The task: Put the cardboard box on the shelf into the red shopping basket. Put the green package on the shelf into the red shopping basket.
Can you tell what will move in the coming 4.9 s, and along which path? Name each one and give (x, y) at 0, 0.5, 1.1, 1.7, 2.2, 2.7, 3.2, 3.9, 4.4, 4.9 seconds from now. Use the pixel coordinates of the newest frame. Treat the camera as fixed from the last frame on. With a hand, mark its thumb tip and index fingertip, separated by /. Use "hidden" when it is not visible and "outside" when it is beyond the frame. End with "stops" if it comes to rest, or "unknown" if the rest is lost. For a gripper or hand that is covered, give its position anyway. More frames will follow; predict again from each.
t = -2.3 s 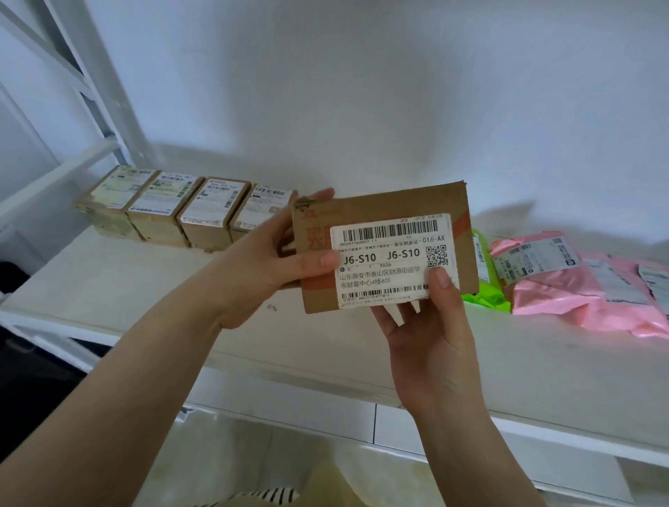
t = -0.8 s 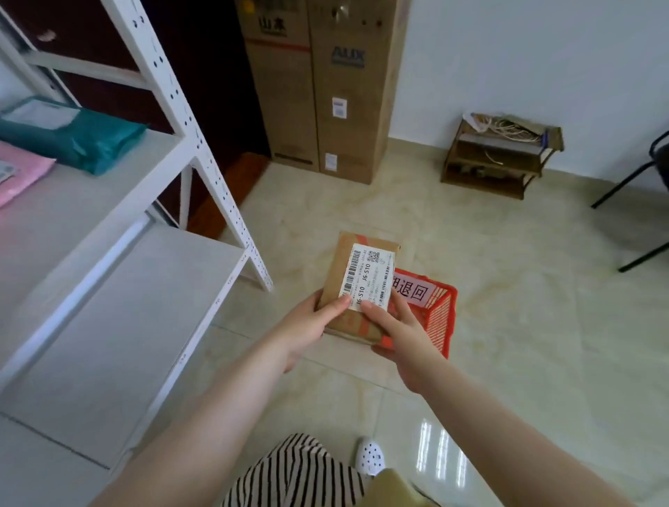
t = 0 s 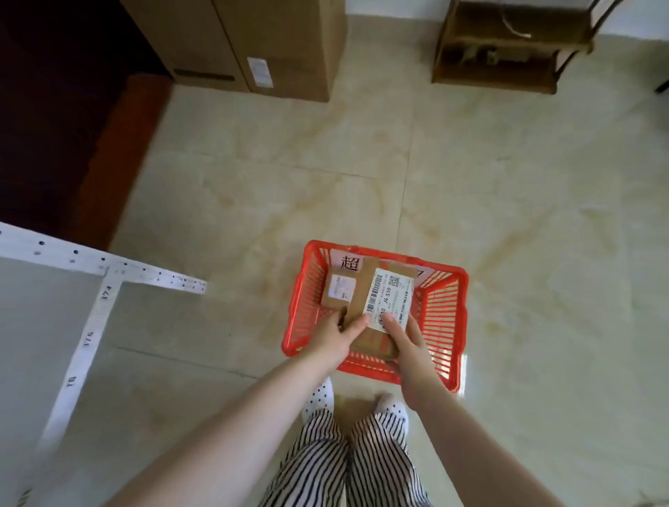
flat cardboard box with white label: (380, 306) (374, 302) (365, 296) (364, 296) hidden hidden hidden hidden hidden hidden
left hand: (372, 314)/(370, 309) (366, 308)/(361, 317) (360, 305)/(355, 308) (351, 306)/(347, 319) (107, 439)/(119, 424) unknown
right hand: (381, 317)/(390, 303) (373, 308)/(382, 301) (367, 302)/(373, 294) (366, 311)/(371, 316) (191, 372)/(182, 372) unknown

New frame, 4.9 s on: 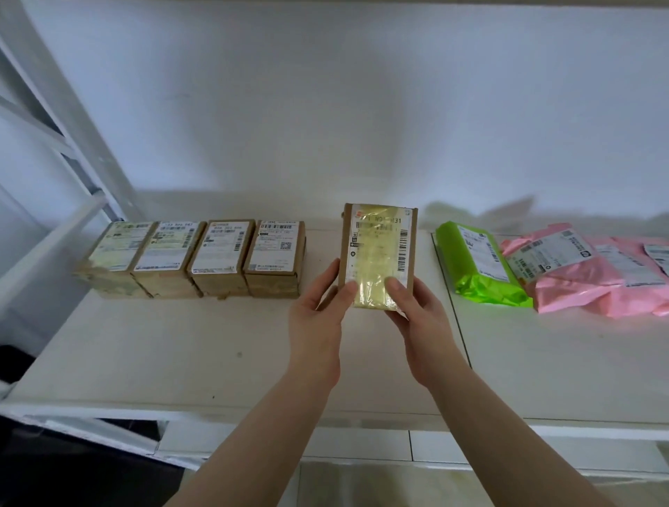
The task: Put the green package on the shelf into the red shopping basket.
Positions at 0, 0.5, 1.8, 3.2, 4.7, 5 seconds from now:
small cardboard box with yellow tape: (377, 256) (376, 256) (327, 252) (326, 257) stops
bright green package: (481, 264) (481, 264) (481, 264) (481, 264) (424, 257) (420, 258)
left hand: (355, 289)/(343, 262) (356, 293)/(341, 260) (321, 261)/(323, 278) (441, 262)/(428, 289) (408, 285)/(392, 272) (400, 287)/(385, 272)
right hand: (384, 282)/(382, 267) (381, 287)/(381, 265) (333, 245)/(337, 273) (490, 289)/(484, 316) (455, 285)/(455, 270) (448, 288)/(447, 272)

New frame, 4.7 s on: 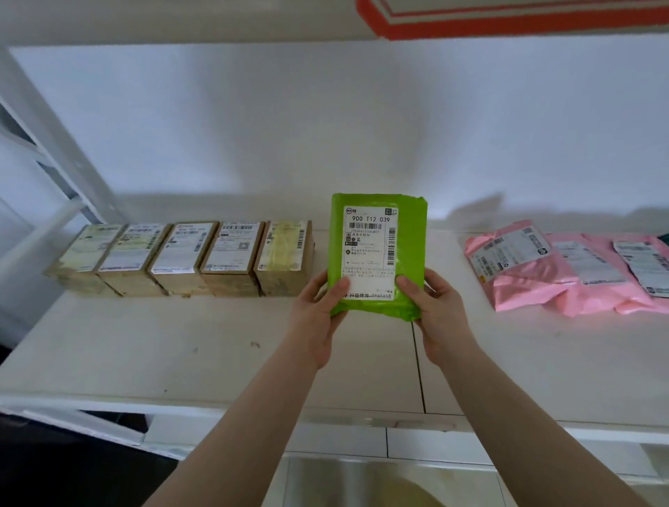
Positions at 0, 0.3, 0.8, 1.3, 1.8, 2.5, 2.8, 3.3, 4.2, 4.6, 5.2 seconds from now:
bright green package: (376, 255) (371, 256) (369, 256) (362, 263) (346, 267) stops
plump pink package: (518, 264) (518, 264) (518, 264) (518, 264) (518, 264) (518, 264) (518, 264) (518, 264) (489, 239) (459, 274) (457, 314)
left hand: (348, 283)/(339, 271) (340, 286)/(333, 271) (337, 286)/(332, 271) (340, 287)/(338, 283) (326, 282)/(325, 296) (330, 282)/(334, 306) (378, 288)/(387, 318) (492, 277)/(483, 302) (478, 254)/(473, 275) (436, 268)/(423, 266) (421, 296)/(415, 282)
right hand: (396, 283)/(398, 268) (389, 286)/(392, 271) (386, 286)/(389, 270) (381, 273)/(382, 269) (361, 271)/(366, 269) (369, 271)/(376, 271) (398, 268)/(409, 265) (552, 245)/(566, 237) (517, 247)/(527, 239) (513, 253)/(525, 242) (499, 302)/(491, 293)

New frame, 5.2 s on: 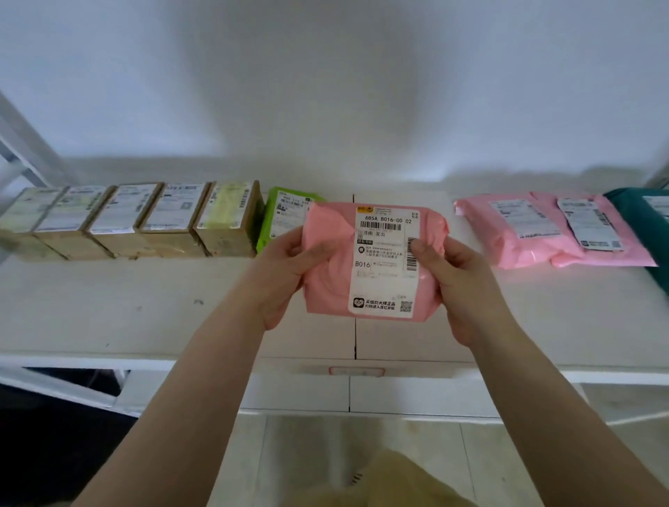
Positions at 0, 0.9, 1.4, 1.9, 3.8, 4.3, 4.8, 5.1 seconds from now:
plump pink package: (374, 261) (460, 455) outside outside hidden outside stops
left hand: (335, 242)/(337, 231) (414, 436)/(426, 418) outside outside unknown
right hand: (412, 247)/(406, 239) (533, 504)/(525, 493) outside outside unknown

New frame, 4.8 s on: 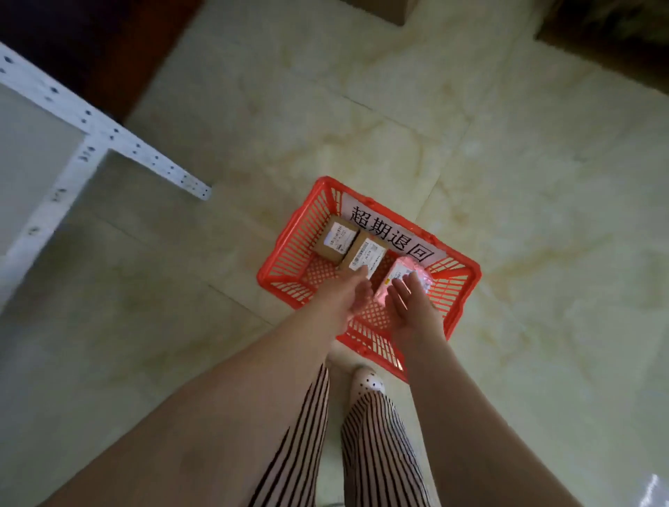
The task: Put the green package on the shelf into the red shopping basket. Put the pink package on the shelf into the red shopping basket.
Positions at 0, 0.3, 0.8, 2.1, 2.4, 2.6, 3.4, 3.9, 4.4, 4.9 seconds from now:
left hand: (370, 271)/(372, 283) (142, 229)/(145, 243) unknown
right hand: (403, 278)/(396, 281) (292, 176)/(286, 168) unknown

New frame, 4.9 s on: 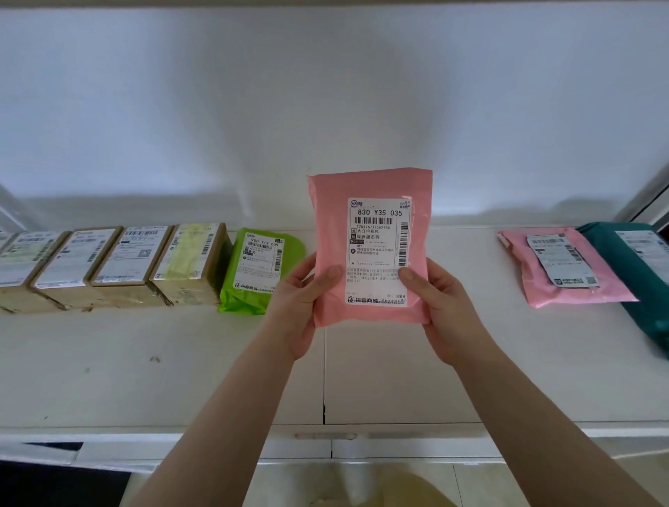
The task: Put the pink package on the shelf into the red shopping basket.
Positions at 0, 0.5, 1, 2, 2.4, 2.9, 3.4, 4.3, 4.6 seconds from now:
pink package with white label: (371, 247) (366, 252) (342, 269) (341, 272) (331, 272) stops
pink package with dark-edged label: (566, 266) (566, 266) (566, 266) (566, 266) (566, 266) (566, 266) (549, 262) (447, 251) (459, 258)
left hand: (341, 275)/(336, 254) (338, 269)/(331, 256) (315, 277)/(297, 266) (317, 271)/(308, 258) (414, 263)/(406, 254) (520, 284)/(502, 279) (516, 279)/(495, 279) (468, 266)/(448, 254) (476, 275)/(453, 255)
right hand: (401, 273)/(390, 255) (396, 271)/(385, 256) (366, 269)/(369, 268) (372, 261)/(380, 269) (471, 269)/(472, 286) (603, 278)/(613, 324) (578, 273)/(581, 284) (516, 273)/(509, 274) (503, 265)/(494, 265)

